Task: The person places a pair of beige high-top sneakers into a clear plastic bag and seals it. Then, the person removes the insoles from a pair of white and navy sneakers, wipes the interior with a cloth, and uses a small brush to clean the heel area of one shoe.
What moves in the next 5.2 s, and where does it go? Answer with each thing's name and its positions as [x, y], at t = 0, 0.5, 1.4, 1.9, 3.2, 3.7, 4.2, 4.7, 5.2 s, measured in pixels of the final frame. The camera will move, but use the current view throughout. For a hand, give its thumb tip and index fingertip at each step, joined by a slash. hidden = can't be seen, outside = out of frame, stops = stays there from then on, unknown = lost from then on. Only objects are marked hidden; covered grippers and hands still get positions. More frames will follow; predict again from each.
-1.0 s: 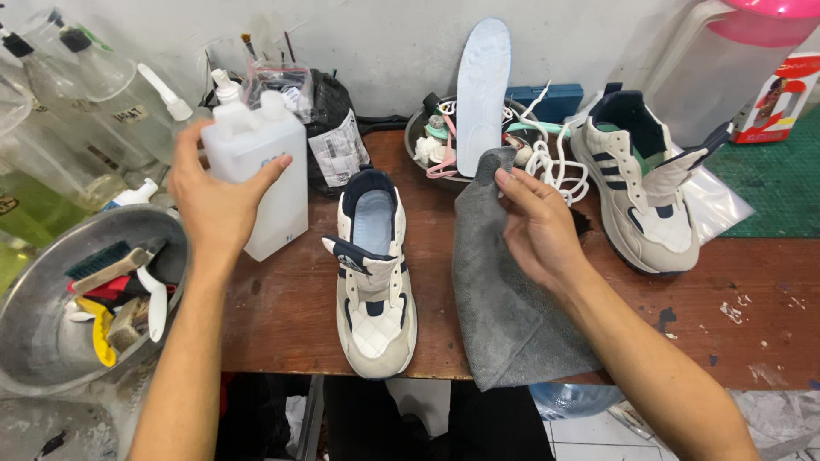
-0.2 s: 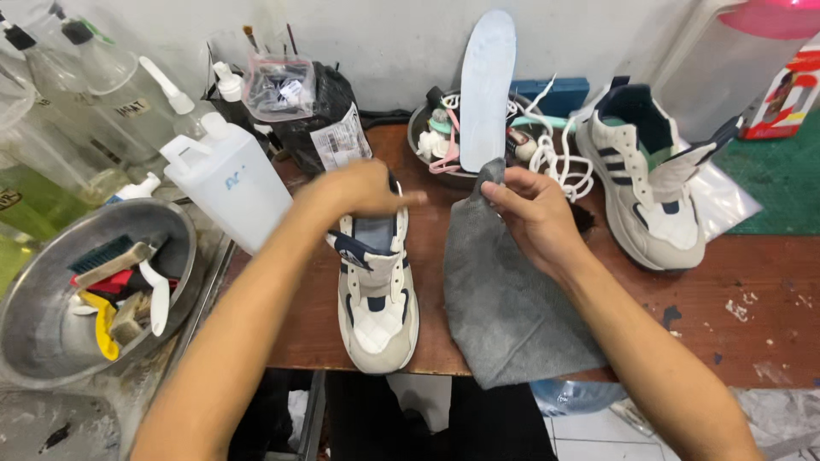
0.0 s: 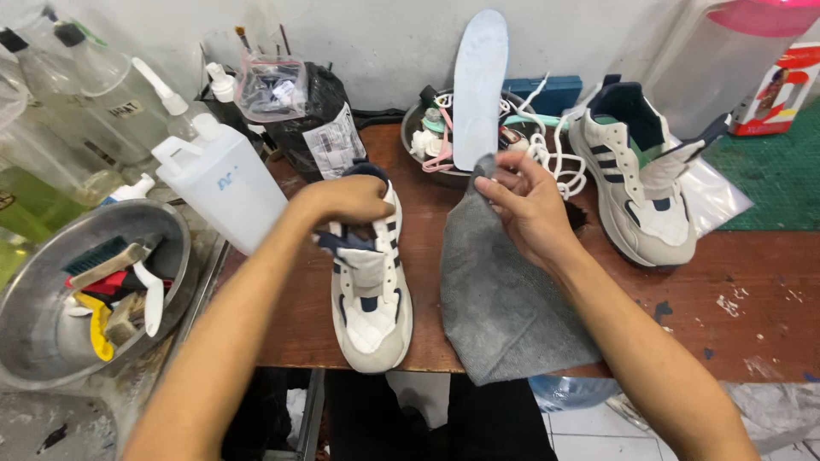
white and navy sneaker: [370, 275] [337, 225] [285, 189] [319, 182] [316, 185] [319, 189] [322, 189] [312, 191] [311, 192]
grey cloth: [502, 288] [495, 295] [413, 246] [413, 229] [423, 231] [414, 235] [411, 234] [412, 237] [409, 242]
left hand: [387, 215]/[376, 225] [338, 241]/[326, 227] [369, 171]/[368, 162] [391, 194]/[390, 154] [388, 203]/[391, 162] [393, 207]/[392, 168] [400, 208]/[395, 168] [385, 202]/[387, 164] [389, 207]/[388, 166]
right hand: [473, 186]/[487, 165] [454, 212]/[465, 162] [394, 145]/[401, 129] [409, 136]/[414, 133] [419, 128]/[421, 127] [395, 163]/[400, 154] stops

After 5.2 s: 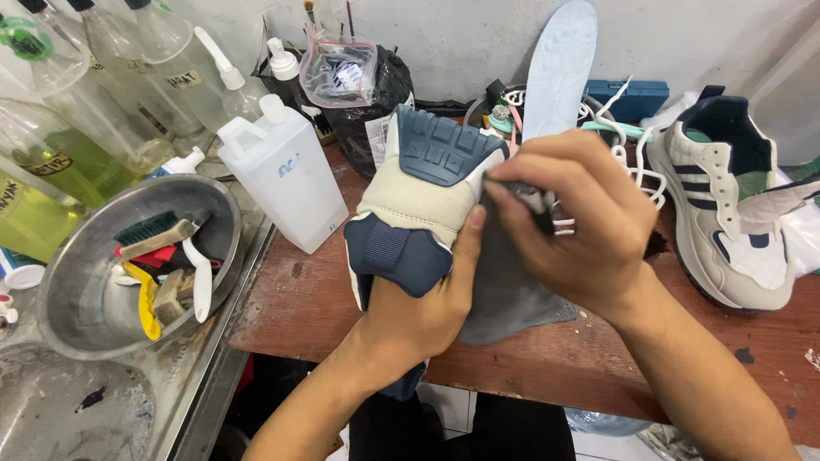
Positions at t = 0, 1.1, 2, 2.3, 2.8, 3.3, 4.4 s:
white and navy sneaker: [415, 211] [408, 212] [406, 210] [404, 214] [415, 222] [422, 219] [420, 230]
grey cloth: [506, 271] [500, 285] [504, 292] [504, 291] [515, 277] [517, 284] [512, 297]
left hand: [485, 229]/[485, 180] [480, 229]/[484, 182] [474, 222]/[485, 171] [472, 230]/[479, 181] [483, 240]/[486, 190] [491, 250]/[486, 200] [490, 250]/[494, 201]
right hand: [493, 180]/[503, 174] [484, 190]/[495, 186] [484, 196]/[489, 190] [485, 191]/[493, 185] [513, 169]/[519, 167] [516, 174]/[521, 172] [500, 205]/[506, 199]

